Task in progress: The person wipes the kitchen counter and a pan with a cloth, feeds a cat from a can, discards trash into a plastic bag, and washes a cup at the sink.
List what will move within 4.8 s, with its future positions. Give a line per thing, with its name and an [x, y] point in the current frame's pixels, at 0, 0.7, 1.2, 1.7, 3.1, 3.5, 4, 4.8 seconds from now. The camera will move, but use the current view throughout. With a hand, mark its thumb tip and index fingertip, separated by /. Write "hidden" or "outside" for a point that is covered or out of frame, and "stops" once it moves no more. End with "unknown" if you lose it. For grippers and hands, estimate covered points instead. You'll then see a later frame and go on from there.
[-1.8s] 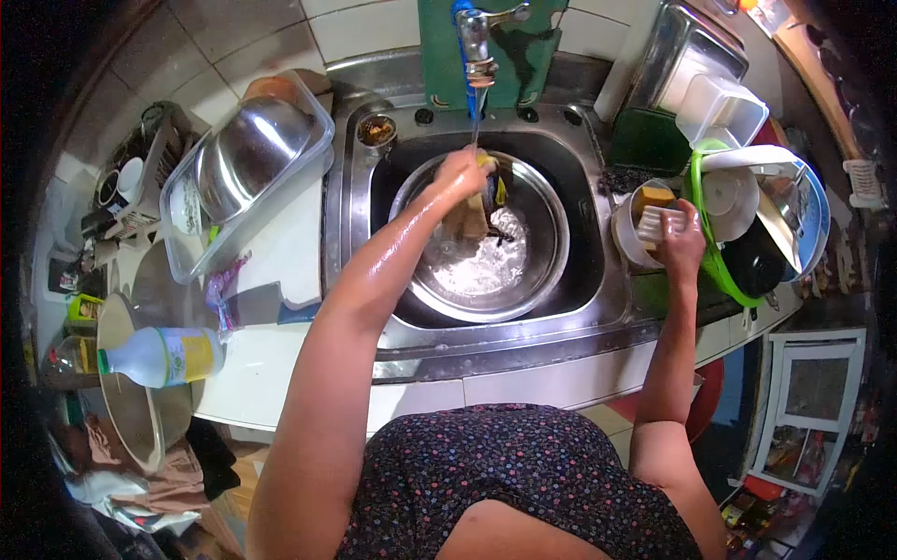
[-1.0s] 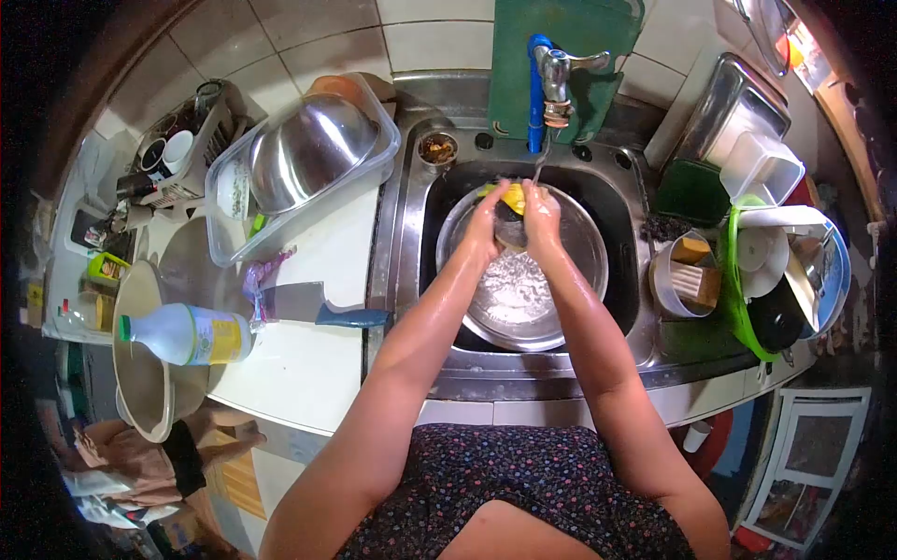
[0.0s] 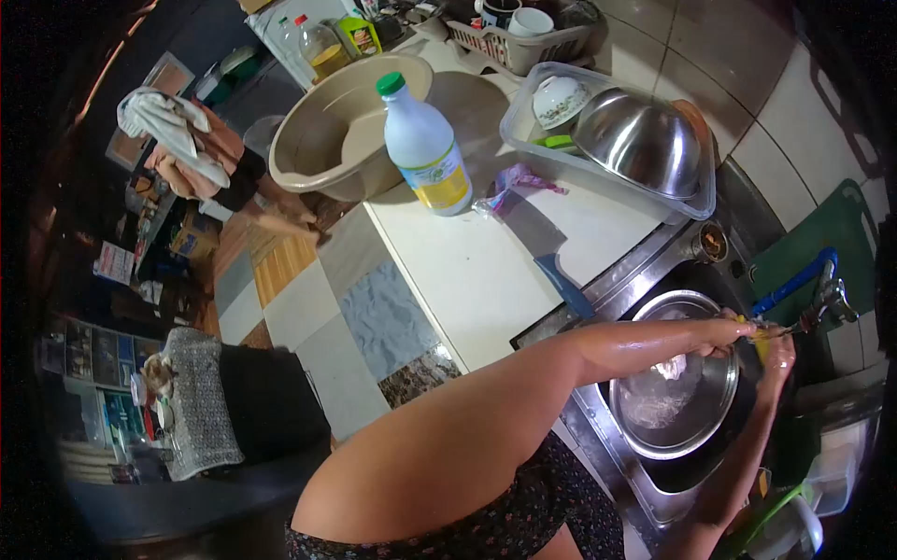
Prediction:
yellow and grey cloth: [757, 343] [726, 332] [741, 343] [711, 366] [532, 346] [628, 295] [663, 267] [486, 259]
blue-handled cleaver: [547, 258] [547, 258] [547, 258] [547, 258] [555, 271] [742, 354] [767, 365] [597, 156]
left hand: [752, 329]/[744, 325] [724, 304]/[718, 317] [754, 341]/[748, 312] [757, 371]/[762, 379] [512, 393]/[533, 368] [617, 333]/[633, 315] [656, 275]/[668, 261] [503, 320]/[480, 260]
right hand: [778, 330]/[772, 328] [748, 331]/[741, 327] [726, 353]/[748, 338] [709, 374]/[711, 371] [576, 329]/[575, 300] [749, 385]/[744, 381] [749, 419]/[758, 402] [618, 159]/[616, 158]

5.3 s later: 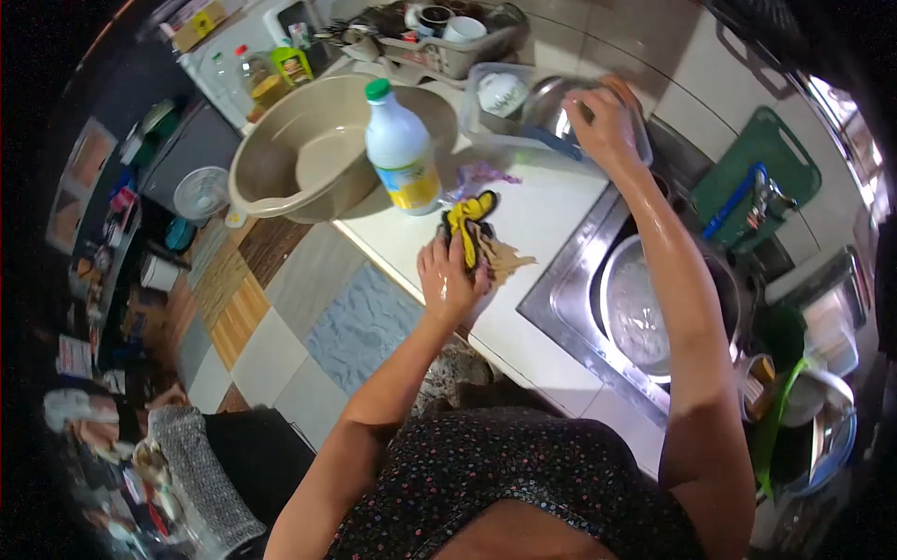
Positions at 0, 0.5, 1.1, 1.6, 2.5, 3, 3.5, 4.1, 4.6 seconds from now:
yellow and grey cloth: [474, 235] [544, 202] [574, 327] [657, 406] [506, 317] [656, 380] [686, 430] [721, 451] [722, 451]
large steel basin: [652, 308] [653, 306] [679, 312] [721, 286] [681, 331] stops
black spatula with white handle: hidden hidden hidden hidden hidden hidden [764, 518] [797, 496] [779, 489]
left hand: [481, 266]/[456, 232] [568, 228]/[558, 189] [581, 366]/[591, 346] [644, 435]/[668, 412] [544, 332]/[535, 310] [645, 453]/[668, 409] [682, 490]/[709, 453] [730, 487]/[748, 463] [729, 482]/[746, 466]
right hand: [569, 106]/[575, 103] [618, 314]/[634, 310] [646, 319]/[647, 314] [774, 325]/[767, 312] [617, 379]/[636, 326] [694, 466]/[709, 448] [734, 488]/[741, 481] [776, 497]/[781, 494] [765, 493]/[773, 491]

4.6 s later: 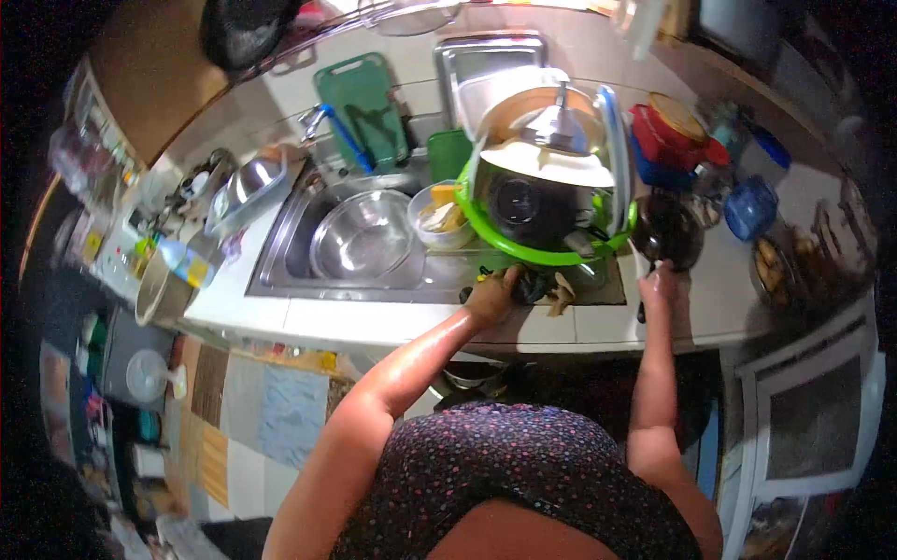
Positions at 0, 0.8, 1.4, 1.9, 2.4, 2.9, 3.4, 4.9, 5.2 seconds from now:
yellow and grey cloth: [524, 287] [327, 309] [224, 261] [231, 284] stops
brown frying pan: [666, 232] [719, 255] [393, 154] [131, 278] [102, 320] [129, 380] [126, 405] [151, 328] [147, 366]
black spatula with white handle: [653, 252] [573, 233] [423, 210] [121, 288] [106, 304] [109, 344] [126, 401] [159, 327] [151, 365]
beige plastic basin: [163, 290] [163, 290] [163, 290] [163, 290] [163, 290] [163, 290] [163, 290] [109, 285] [121, 303]
left hand: [509, 297]/[518, 267] [292, 318]/[295, 302] [199, 280]/[184, 269] [206, 357]/[219, 359] [120, 316]/[128, 313] [151, 380]/[155, 384] [145, 410]/[155, 411] [164, 341]/[173, 346] [167, 381]/[176, 384]
right hand: [648, 275]/[664, 265] [692, 316]/[722, 306] [428, 304]/[459, 255] [164, 316]/[162, 293] [132, 324]/[131, 315] [132, 345]/[127, 336] [141, 403]/[141, 397] [101, 277]/[88, 262] [121, 289]/[111, 266]

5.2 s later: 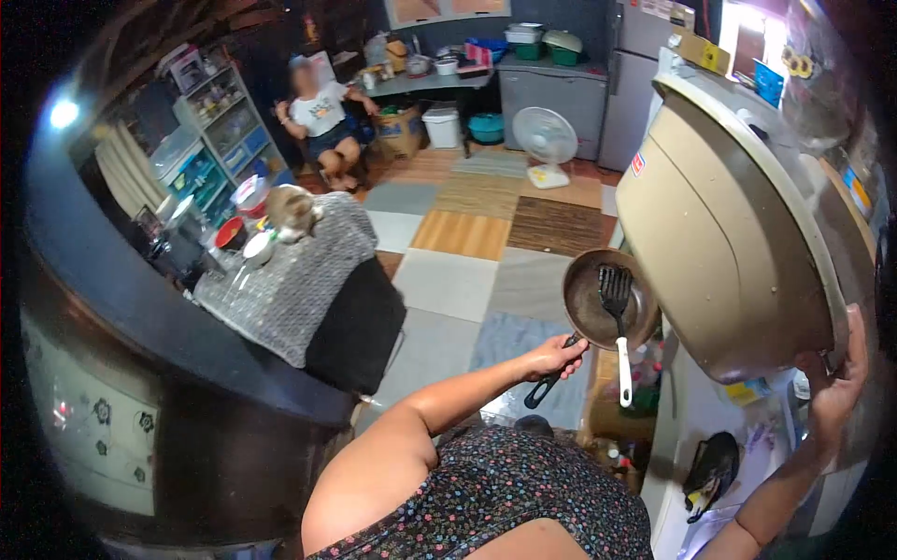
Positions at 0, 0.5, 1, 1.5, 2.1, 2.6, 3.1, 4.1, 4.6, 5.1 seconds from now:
yellow and grey cloth: [711, 472] [711, 472] [711, 472] [711, 472] [711, 472] [711, 472] [705, 456] [730, 284] [716, 263] [753, 295]
brown frying pan: [611, 298] [474, 314] [542, 398] [604, 495] [583, 514] [532, 388] [472, 289] [556, 167] [583, 163] [619, 164]
black spatula with white handle: [618, 322] [487, 338] [536, 432] [598, 509] [585, 529] [537, 417] [485, 311] [562, 184] [587, 179] [622, 179]
beige plastic basin: [729, 238] [686, 438] outside hidden hidden hidden hidden hidden hidden hidden
left hand: [587, 341]/[582, 354] [459, 358]/[460, 367] [496, 432]/[494, 434] [551, 505]/[551, 505] [538, 536]/[539, 534] [495, 434]/[498, 439] [457, 337]/[460, 346] [534, 191]/[535, 202] [560, 180]/[557, 191] [600, 176]/[599, 188]
right hand: [795, 363]/[833, 305] outside/[770, 538] unknown

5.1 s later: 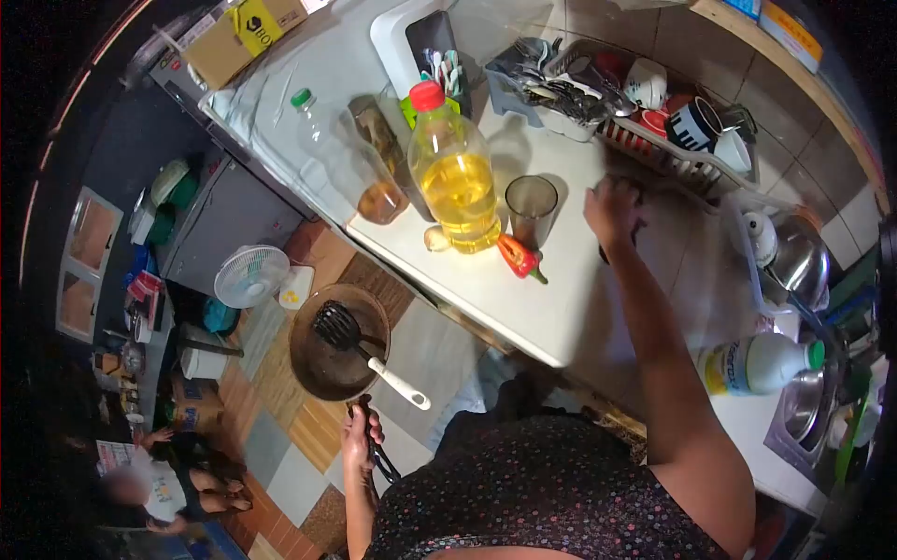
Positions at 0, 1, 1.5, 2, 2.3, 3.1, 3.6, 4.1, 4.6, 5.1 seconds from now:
yellow and grey cloth: [617, 217] [622, 182] [633, 227] [608, 261] [623, 434] [773, 467] [773, 467] [773, 467] [773, 467] [771, 432]
brown frying pan: [339, 342] [347, 328] [365, 330] [353, 365] [396, 377] [634, 338] [645, 323] stops
black spatula with white handle: [364, 353] [373, 339] [390, 347] [381, 386] [421, 407] [652, 383] [676, 361] stops
purple plastic wrapper: hidden hidden hidden hidden hidden hidden hidden [768, 430] [707, 439] hidden
left hand: [353, 405]/[368, 401] [362, 392]/[375, 386] [373, 399]/[384, 392] [365, 434]/[374, 433] [394, 453]/[403, 444] [615, 423]/[605, 427] [657, 397]/[654, 404] [746, 541]/[761, 481] [756, 459]/[752, 445] [807, 364]/[800, 326]
right hand: [592, 191]/[609, 177] [606, 171]/[627, 150] [610, 224]/[622, 204] [577, 254]/[587, 234] [602, 423]/[606, 401] [781, 385]/[798, 363] [761, 317]/[760, 300] [770, 446]/[768, 437] [828, 366]/[830, 344] [768, 413]/[782, 395]

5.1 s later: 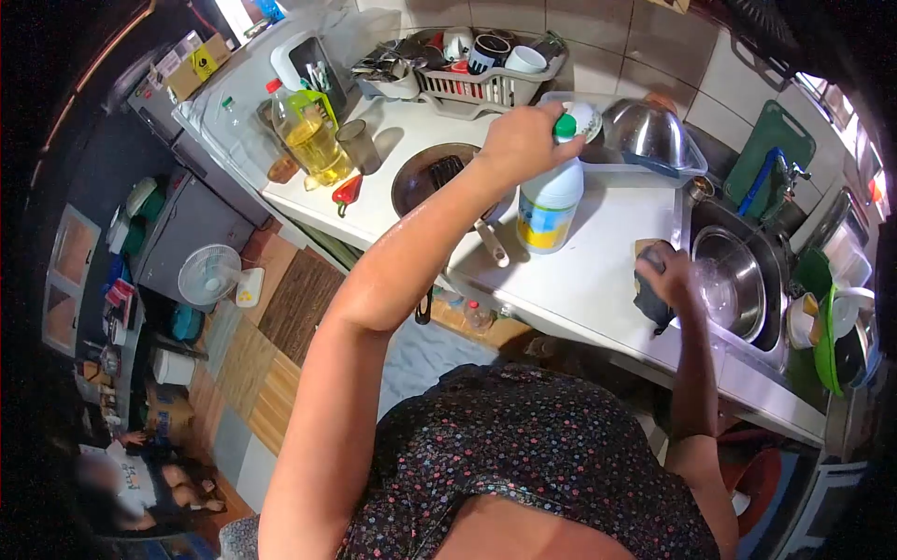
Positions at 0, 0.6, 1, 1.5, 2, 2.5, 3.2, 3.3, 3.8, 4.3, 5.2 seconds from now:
yellow and grey cloth: [653, 284] [611, 223] [705, 248] [677, 232] [631, 300] [672, 251] [648, 270] [686, 251] [769, 143] [557, 174] [692, 143]
purple plastic wrapper: hidden hidden hidden [491, 137] [618, 237] [607, 194] [610, 193] [620, 202] [636, 313] [622, 337] [629, 303]
clear plastic tub of dishes: [631, 140] [631, 140] [631, 140] [631, 140] [631, 140] [624, 140] [629, 144] [645, 151] [680, 253] [661, 275] [668, 235]
left hand: [580, 144]/[554, 120] [558, 135]/[556, 112] [570, 120]/[536, 104] [567, 133]/[551, 111] [645, 194]/[634, 208] [589, 149]/[603, 166] [599, 170]/[602, 175] [611, 180]/[613, 185] [632, 280]/[633, 284] [621, 312]/[629, 320] [621, 268]/[634, 277]
right hand: [642, 268]/[660, 250] [585, 229]/[595, 204] [696, 230]/[701, 225] [677, 222]/[682, 216] [618, 317]/[612, 288] [655, 257]/[673, 239] [655, 289]/[644, 276] [691, 262]/[684, 252] [764, 136]/[761, 125] [568, 197]/[546, 187] [693, 136]/[685, 133]

